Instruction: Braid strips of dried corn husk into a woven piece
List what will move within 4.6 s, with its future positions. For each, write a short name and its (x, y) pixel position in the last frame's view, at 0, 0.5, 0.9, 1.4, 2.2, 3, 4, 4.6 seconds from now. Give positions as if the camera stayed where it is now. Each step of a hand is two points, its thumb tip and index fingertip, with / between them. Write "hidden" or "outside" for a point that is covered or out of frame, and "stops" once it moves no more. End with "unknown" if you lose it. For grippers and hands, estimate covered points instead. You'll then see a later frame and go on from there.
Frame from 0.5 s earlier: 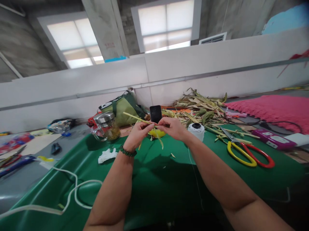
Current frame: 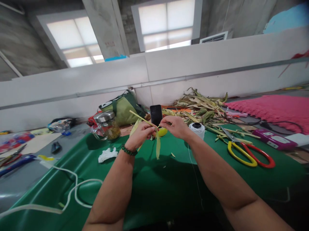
pale green corn husk braid: (157, 128) (156, 128) (155, 127) (157, 127) (159, 121) (156, 122) (160, 125) (161, 126)
left hand: (157, 128)/(158, 131) (155, 130)/(157, 133) (158, 125)/(157, 130) (157, 126)/(155, 131) (156, 122)/(156, 129) (157, 122)/(157, 121) (165, 124)/(162, 129) (164, 123)/(163, 128)
right hand: (160, 124)/(160, 127) (159, 125)/(159, 128) (153, 128)/(159, 130) (158, 128)/(162, 133) (159, 118)/(162, 121) (156, 123)/(160, 127) (159, 119)/(163, 123) (161, 115)/(165, 122)

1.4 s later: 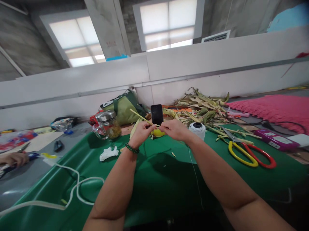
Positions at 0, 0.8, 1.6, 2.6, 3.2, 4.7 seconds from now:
pale green corn husk braid: (157, 126) (160, 120) (157, 122) (161, 124) (162, 125) (157, 122)
left hand: (158, 125)/(156, 131) (156, 121)/(157, 128) (158, 121)/(157, 121) (165, 124)/(163, 128) (164, 122)/(163, 127) (160, 125)/(162, 121)
right hand: (159, 127)/(163, 133) (160, 118)/(163, 120) (157, 122)/(160, 126) (159, 118)/(164, 123) (162, 114)/(165, 121) (158, 123)/(159, 125)

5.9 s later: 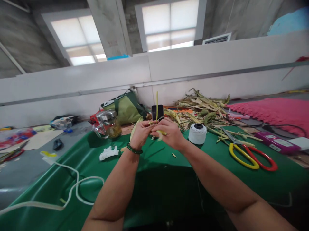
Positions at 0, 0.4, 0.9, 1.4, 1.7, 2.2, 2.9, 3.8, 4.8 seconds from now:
left hand: (161, 125)/(159, 122) (162, 127)/(160, 127) (160, 127)/(156, 124) (155, 124)/(151, 121) (154, 124)/(154, 120) (153, 125)/(154, 122) (163, 125)/(162, 124) (163, 123)/(159, 128) (162, 127)/(161, 126)
right hand: (153, 129)/(153, 131) (160, 120)/(161, 122) (155, 124)/(157, 125) (160, 132)/(156, 127) (158, 131)/(156, 129) (156, 133)/(153, 132) (159, 121)/(163, 128) (160, 126)/(164, 131) (163, 121)/(158, 119)

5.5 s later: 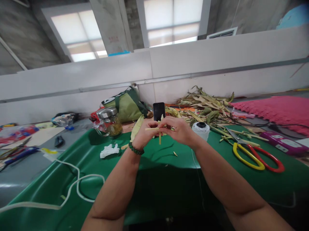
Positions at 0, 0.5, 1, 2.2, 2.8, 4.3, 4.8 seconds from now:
left hand: (167, 130)/(163, 128) (163, 126)/(156, 124) (164, 126)/(157, 124) (166, 129)/(160, 126) (163, 125)/(155, 124) (163, 125)/(160, 124) (168, 132)/(166, 132)
right hand: (158, 129)/(158, 131) (165, 126)/(168, 130) (163, 125)/(164, 128) (161, 124)/(162, 123) (164, 125)/(167, 129) (162, 127)/(163, 128) (163, 121)/(165, 124)

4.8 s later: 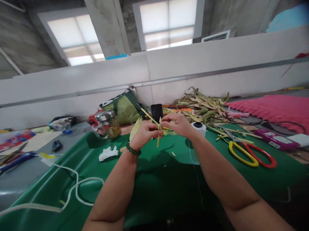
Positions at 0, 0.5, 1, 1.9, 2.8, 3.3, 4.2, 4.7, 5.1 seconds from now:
left hand: (165, 133)/(163, 133) (168, 135)/(163, 136) (165, 127)/(162, 126) (166, 127)/(163, 127) (169, 125)/(167, 132) (170, 132)/(164, 139) (157, 118)/(155, 122) (159, 120)/(158, 122) (167, 126)/(165, 128)
right hand: (161, 122)/(162, 125) (174, 105)/(173, 110) (161, 124)/(163, 127) (163, 119)/(165, 126) (161, 119)/(164, 124) (162, 122)/(165, 126) (157, 132)/(165, 138) (161, 117)/(164, 125) (159, 118)/(162, 124)

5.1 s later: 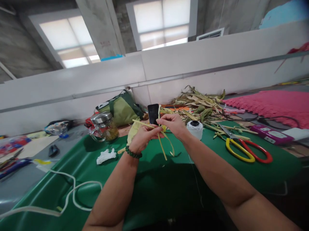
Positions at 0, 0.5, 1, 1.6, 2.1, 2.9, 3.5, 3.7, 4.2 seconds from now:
pale green corn husk braid: (159, 128) (151, 124) (154, 126) (158, 128) (163, 133) (159, 133) (163, 132) (159, 130) (156, 127)
left hand: (163, 127)/(162, 129) (155, 123)/(154, 124) (157, 123)/(157, 126) (164, 134)/(165, 139) (166, 129)/(167, 137) (166, 134)/(163, 138) (167, 130)/(165, 136) (162, 126)/(162, 133) (159, 126)/(159, 128)
right hand: (156, 119)/(159, 124) (156, 128)/(159, 132) (156, 121)/(158, 128) (157, 126)/(158, 129) (156, 122)/(159, 128) (157, 129)/(158, 131) (155, 123)/(159, 130) (156, 123)/(162, 131) (155, 133)/(163, 134)

